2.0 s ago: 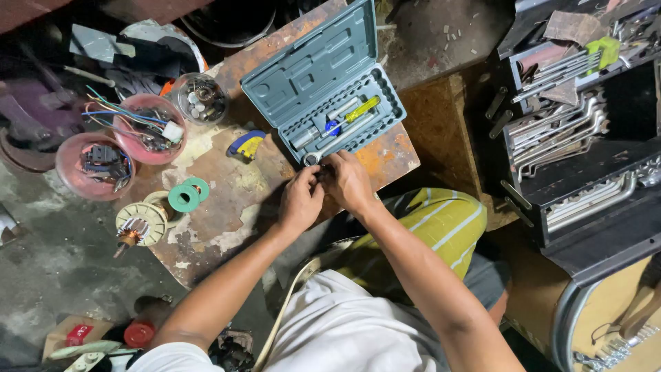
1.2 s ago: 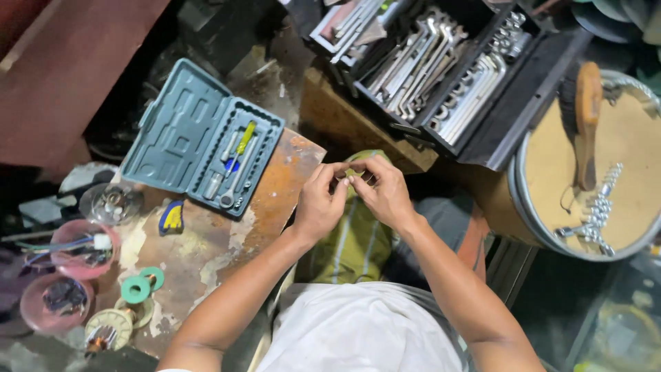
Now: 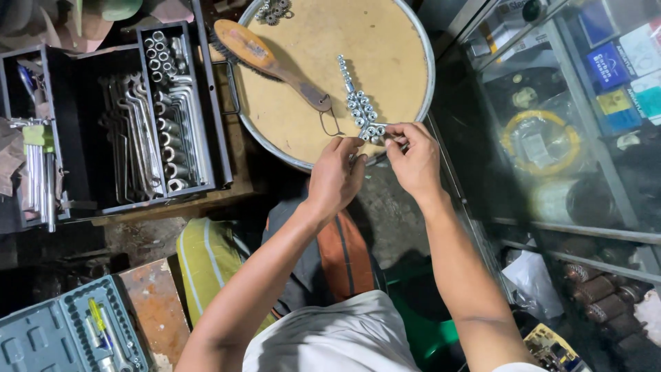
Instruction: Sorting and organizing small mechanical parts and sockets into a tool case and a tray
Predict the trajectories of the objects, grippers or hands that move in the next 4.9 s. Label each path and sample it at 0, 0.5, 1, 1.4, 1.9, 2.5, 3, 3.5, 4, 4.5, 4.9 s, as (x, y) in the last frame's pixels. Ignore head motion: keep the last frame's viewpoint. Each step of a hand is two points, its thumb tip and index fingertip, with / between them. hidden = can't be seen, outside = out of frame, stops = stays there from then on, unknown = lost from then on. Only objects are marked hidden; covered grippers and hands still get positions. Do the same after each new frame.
small chrome socket: hidden hidden hidden (374, 153) (312, 180) (171, 279) (108, 371) outside outside outside outside
left hand: (365, 160)/(363, 145) (375, 146)/(373, 133) (383, 147)/(381, 133) (383, 159)/(378, 148) (313, 191)/(309, 175) (171, 276)/(180, 269) (114, 366)/(126, 359) outside outside outside outside
right hand: (388, 143)/(386, 131) (394, 141)/(392, 126) (400, 141)/(401, 130) (385, 154)/(379, 146) (320, 184)/(318, 183) (161, 297)/(156, 283) outside outside outside outside outside

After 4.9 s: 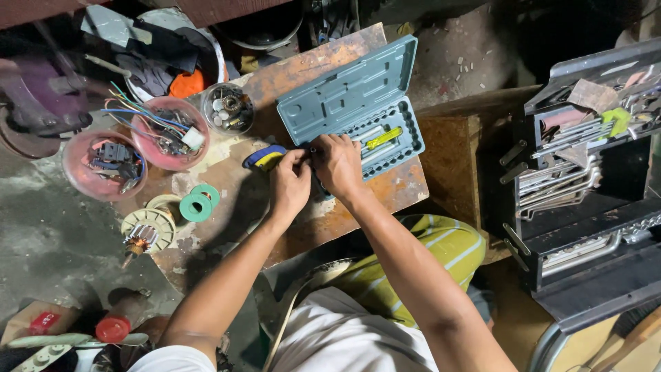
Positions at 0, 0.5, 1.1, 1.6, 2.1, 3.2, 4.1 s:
left hand: (308, 163)/(311, 155) (307, 162)/(308, 156) (323, 173)/(323, 166) (468, 226)/(473, 217) (603, 367)/(611, 362) outside outside
right hand: (310, 157)/(315, 151) (309, 154)/(314, 153) (338, 172)/(339, 167) (484, 236)/(492, 229) outside outside outside

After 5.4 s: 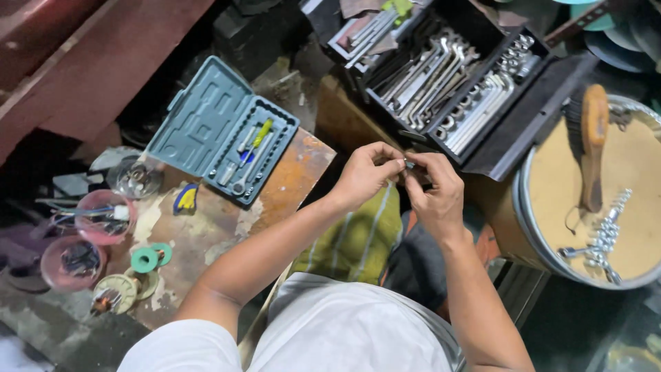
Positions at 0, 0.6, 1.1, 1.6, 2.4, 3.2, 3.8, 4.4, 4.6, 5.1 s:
small chrome socket: (409, 163) (266, 145) (232, 153) (240, 170) hidden hidden hidden hidden hidden hidden
left hand: (403, 164)/(403, 162) (262, 147)/(267, 148) (234, 167)/(238, 160) (241, 177)/(242, 171) (237, 175)/(238, 175) (297, 123)/(298, 116) (479, 172)/(484, 163) (561, 235)/(566, 227) (569, 230)/(575, 223) (574, 208)/(578, 203)
right hand: (406, 169)/(409, 156) (260, 148)/(250, 137) (238, 158)/(232, 150) (245, 171)/(242, 165) (243, 172)/(243, 165) (322, 136)/(322, 122) (493, 183)/(507, 171) (578, 245)/(589, 238) (582, 239)/(593, 232) (590, 218)/(600, 215)

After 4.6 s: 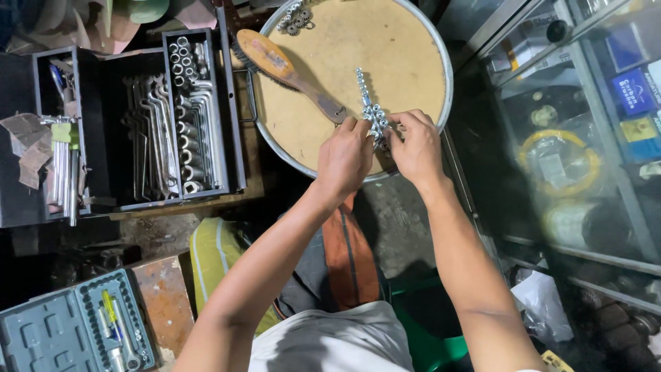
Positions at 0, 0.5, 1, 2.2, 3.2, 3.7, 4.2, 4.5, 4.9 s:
tiny chrome socket: hidden hidden (364, 74) (311, 144) (99, 310) outside outside outside outside
left hand: (370, 141)/(367, 130) (363, 111)/(362, 104) (357, 82)/(353, 84) (315, 150)/(313, 141) (116, 305)/(105, 294) outside/(82, 371) outside outside outside
right hand: (390, 132)/(388, 120) (379, 107)/(383, 97) (362, 79)/(362, 71) (326, 135)/(319, 126) (127, 299)/(123, 287) outside outside outside outside

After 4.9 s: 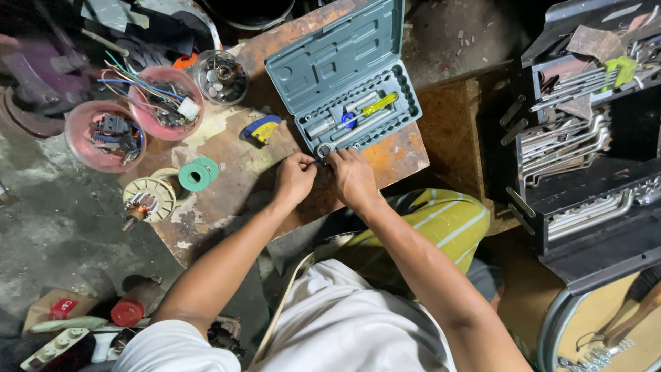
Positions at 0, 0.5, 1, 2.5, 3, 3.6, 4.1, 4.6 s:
left hand: (314, 166)/(314, 163) (315, 167)/(316, 163) (315, 166)/(314, 164) (490, 198)/(489, 187) (620, 312)/(621, 300) outside outside outside
right hand: (327, 168)/(330, 164) (328, 164)/(331, 167) (333, 168)/(331, 163) (525, 211)/(535, 205) (643, 339)/(659, 339) outside outside outside

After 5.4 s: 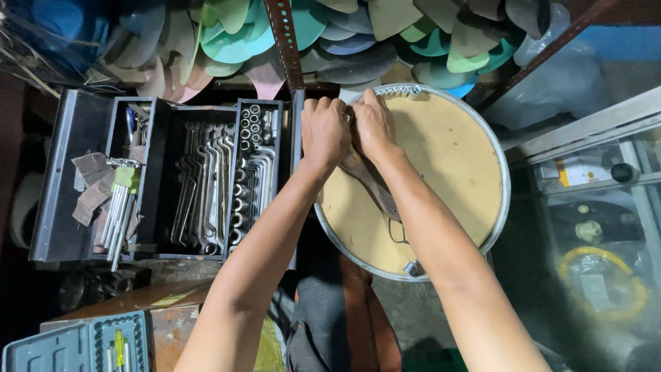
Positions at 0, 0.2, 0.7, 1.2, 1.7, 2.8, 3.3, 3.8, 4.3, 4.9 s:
short chrome socket: hidden (348, 118) (347, 116) (327, 165) (270, 312) outside outside outside outside hidden
left hand: (343, 117)/(343, 112) (343, 120)/(341, 115) (344, 124)/(341, 115) (325, 177)/(324, 155) (272, 323)/(268, 303) outside outside outside outside outside
right hand: (354, 103)/(357, 107) (353, 102)/(356, 108) (349, 104)/(353, 111) (332, 172)/(328, 159) (278, 325)/(277, 303) outside outside outside outside outside

